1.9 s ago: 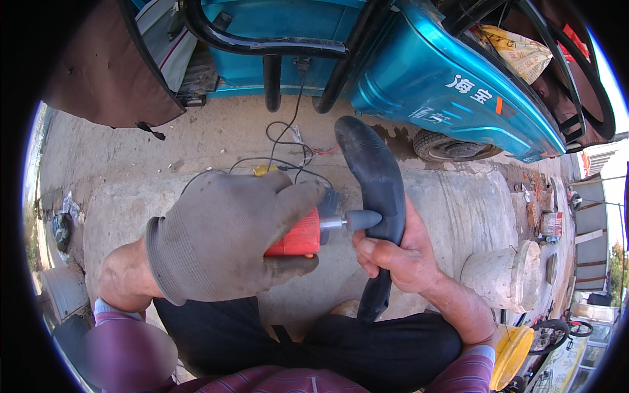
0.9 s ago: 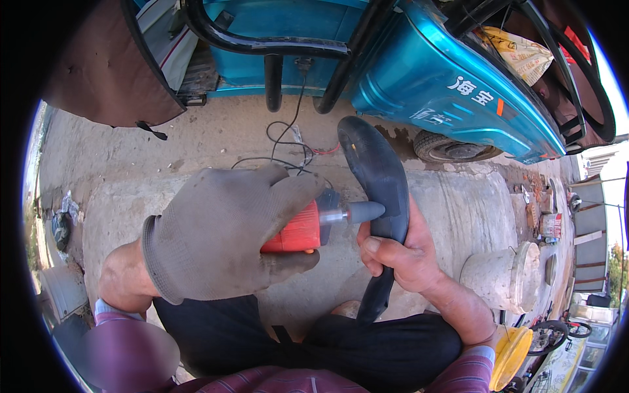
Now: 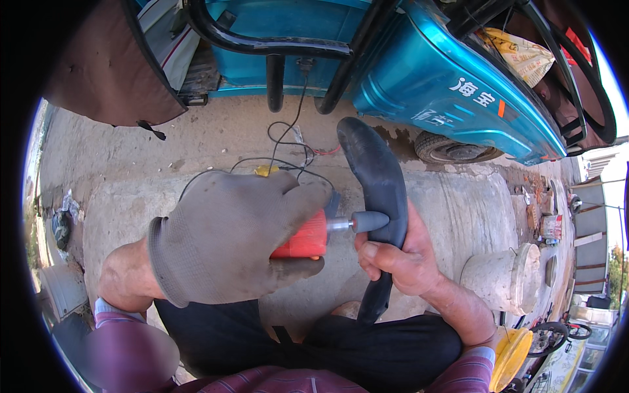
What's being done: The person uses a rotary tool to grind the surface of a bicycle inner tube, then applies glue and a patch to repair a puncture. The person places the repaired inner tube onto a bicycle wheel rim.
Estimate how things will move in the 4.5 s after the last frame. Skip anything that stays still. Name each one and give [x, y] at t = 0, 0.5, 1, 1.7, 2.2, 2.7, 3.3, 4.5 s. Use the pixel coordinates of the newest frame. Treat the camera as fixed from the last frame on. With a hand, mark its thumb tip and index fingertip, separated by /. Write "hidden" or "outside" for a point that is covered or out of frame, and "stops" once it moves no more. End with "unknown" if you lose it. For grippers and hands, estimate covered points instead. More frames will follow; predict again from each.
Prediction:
black bicycle inner tube: [387, 204] [383, 204] [393, 205] [412, 199] [411, 196] [422, 199] [416, 184] [415, 169]
red rotary grinding tool: [306, 235] [304, 231] [295, 192] [229, 195] [232, 228] [233, 233] hidden [243, 226]
left hand: [305, 262]/[310, 200] [305, 253]/[307, 196] [302, 229]/[304, 152] [232, 207]/[225, 198] [234, 241]/[229, 222] [231, 244]/[228, 224] [234, 240]/[228, 218] [211, 211]/[212, 198]
right hand: [366, 251]/[363, 201] [362, 255]/[360, 203] [372, 250]/[371, 190] [392, 241]/[394, 193] [386, 242]/[392, 195] [392, 245]/[401, 200] [398, 234]/[397, 211] [404, 204]/[400, 161]

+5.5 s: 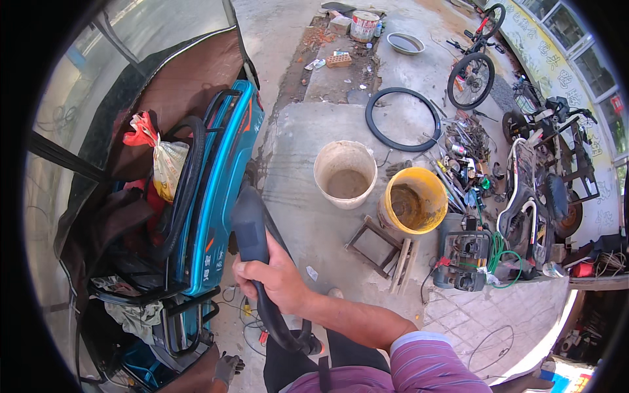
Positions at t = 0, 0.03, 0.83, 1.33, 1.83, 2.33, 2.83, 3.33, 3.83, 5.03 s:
black bicycle inner tube: [251, 234] [254, 224] [454, 58] [496, 73] [483, 79] [518, 85] [506, 110] [485, 122] [482, 129] [481, 134]
left hand: [239, 358]/[241, 363] [239, 357]/[241, 362] [240, 147]/[243, 154] [274, 97]/[272, 102] [291, 55]/[287, 59] [360, 41]/[358, 45] [420, 67]/[416, 69] [460, 121]/[458, 123] [466, 134]/[468, 135] [463, 125]/[465, 128]
right hand: [242, 272]/[238, 243] [242, 259]/[240, 230] [442, 65]/[438, 68] [484, 72]/[482, 75] [478, 78]/[474, 79] [513, 83]/[510, 83] [500, 105]/[501, 109] [478, 113]/[479, 119] [475, 122]/[477, 127] [475, 127]/[477, 133]

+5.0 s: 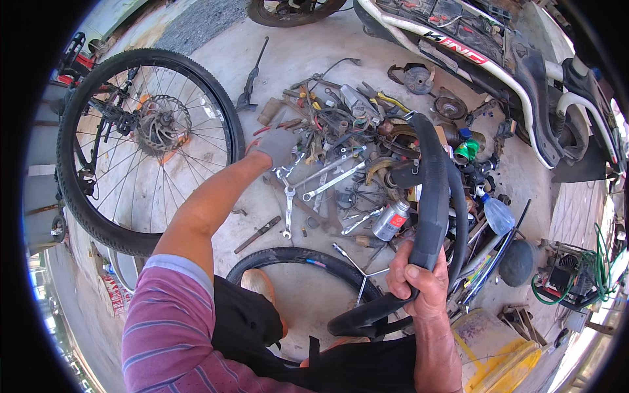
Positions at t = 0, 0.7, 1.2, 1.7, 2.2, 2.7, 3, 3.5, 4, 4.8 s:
black bicycle inner tube: [430, 226] [383, 208] [388, 222] [409, 225] [406, 226] [414, 232] [395, 239] [389, 244] [389, 246] [395, 242]
small glue tube: hidden [303, 190] [323, 260] [371, 263] [372, 253] [363, 251] [377, 243] stops
green glue cap: hidden [319, 167] [337, 261] [380, 264] [384, 259] [387, 255] [369, 266] [362, 270] [361, 274] [369, 270]
left hand: [288, 153]/[293, 145] [305, 180]/[320, 163] [313, 274]/[348, 241] [362, 269]/[379, 241] [350, 260]/[350, 245] [358, 248]/[349, 254] [370, 261]/[372, 240] [362, 255]/[364, 239] [359, 254]/[359, 239] [368, 260]/[373, 237]
right hand: [409, 269]/[415, 236] [358, 238]/[369, 212] [363, 260]/[373, 233] [386, 255]/[395, 229] [387, 251]/[390, 233] [381, 262]/[397, 234] [367, 275]/[379, 235] [361, 279]/[371, 238] [360, 285]/[372, 242] [367, 281]/[378, 243]

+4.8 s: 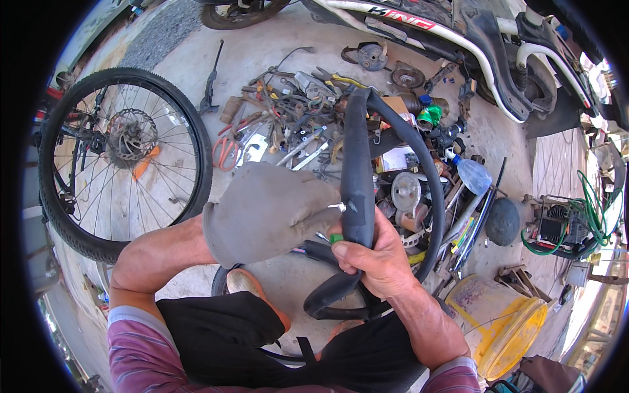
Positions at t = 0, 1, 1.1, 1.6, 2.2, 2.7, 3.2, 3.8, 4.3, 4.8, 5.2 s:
black bicycle inner tube: [358, 204] [357, 204] [359, 204] [376, 199] [373, 197] [374, 195] [372, 192] [373, 190] [368, 195] [364, 209] [361, 205]
small glue tube: [335, 206] [350, 230] [334, 219] [330, 221] [335, 224] [325, 219] [330, 191] [332, 197] [335, 170] [351, 184] [349, 176]
green glue cap: [336, 238] hidden hidden [352, 224] [350, 225] [338, 221] [322, 161] [320, 179] [318, 154] [343, 167] [343, 161]
left hand: [330, 224]/[332, 200] [339, 242]/[344, 221] [338, 232]/[345, 212] [330, 232]/[341, 211] [330, 238]/[341, 215] [314, 220]/[322, 202] [331, 188]/[326, 190] [340, 209]/[329, 211] [340, 188]/[324, 188] [352, 203]/[334, 190] [348, 201]/[328, 189]
right hand: [335, 248]/[342, 209] [335, 248]/[341, 203] [337, 244]/[344, 202] [355, 229]/[362, 199] [358, 224]/[361, 201] [354, 223]/[362, 197] [350, 226]/[360, 196] [350, 220]/[360, 194] [345, 233]/[350, 195] [334, 237]/[343, 195] [332, 239]/[342, 192]

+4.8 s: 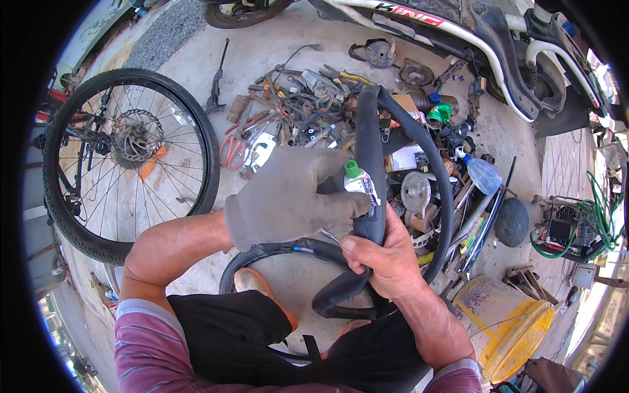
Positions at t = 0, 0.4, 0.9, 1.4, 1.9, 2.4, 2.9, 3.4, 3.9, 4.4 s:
black bicycle inner tube: [374, 211] [370, 207] [370, 207] [388, 203] [389, 206] [390, 207] [389, 210] [383, 215] [399, 204] [397, 209]
small glue tube: [360, 186] [358, 177] [357, 176] [362, 176] [360, 169] [367, 184] [371, 189] [376, 193] [377, 164] [376, 172]
green glue cap: [352, 169] [351, 162] [349, 165] [346, 163] [343, 155] [355, 173] [360, 179] [368, 180] [362, 150] [363, 160]
left hand: [361, 206]/[342, 192] [357, 204]/[336, 191] [354, 199]/[340, 185] [364, 204]/[352, 191] [362, 201]/[349, 185] [366, 217]/[350, 191] [369, 215]/[355, 194] [369, 208]/[353, 191] [375, 182]/[355, 182] [368, 201]/[360, 185]
right hand: [343, 240]/[351, 196] [340, 242]/[351, 193] [342, 243]/[350, 195] [363, 247]/[364, 187] [372, 252]/[362, 201] [367, 249]/[364, 187] [370, 248]/[361, 194] [356, 250]/[358, 198] [386, 253]/[374, 193] [379, 252]/[373, 191]

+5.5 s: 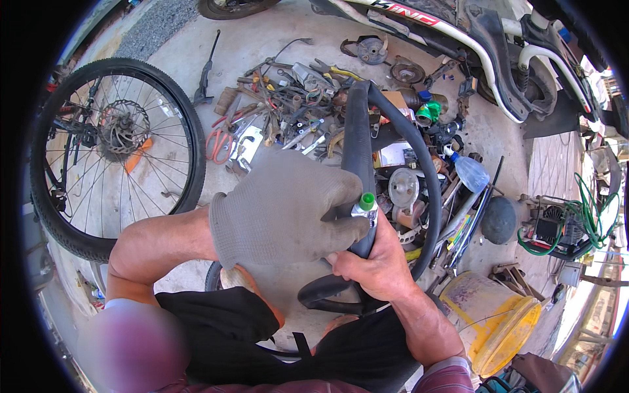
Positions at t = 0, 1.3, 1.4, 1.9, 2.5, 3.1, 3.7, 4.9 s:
black bicycle inner tube: [360, 182] [375, 200] [376, 200] [390, 200] [413, 183] [418, 182] [409, 182] [406, 178]
small glue tube: [365, 211] [352, 198] [354, 209] [346, 154] [285, 116] [281, 121] stops
green glue cap: [367, 201] [342, 187] [345, 198] [326, 136] [273, 103] hidden hidden hidden
left hand: [353, 225]/[329, 208] [354, 216]/[334, 196] [353, 219]/[334, 200] [346, 177]/[333, 177] [283, 126]/[273, 132] [251, 126]/[252, 124] [249, 151]/[252, 124] [258, 155]/[244, 139]
right hand: [328, 255]/[338, 203] [346, 247]/[351, 184] [349, 248]/[353, 183] [376, 246]/[366, 176] [403, 227]/[399, 163] [409, 230]/[404, 169] [397, 227]/[393, 171] [391, 224]/[391, 168]

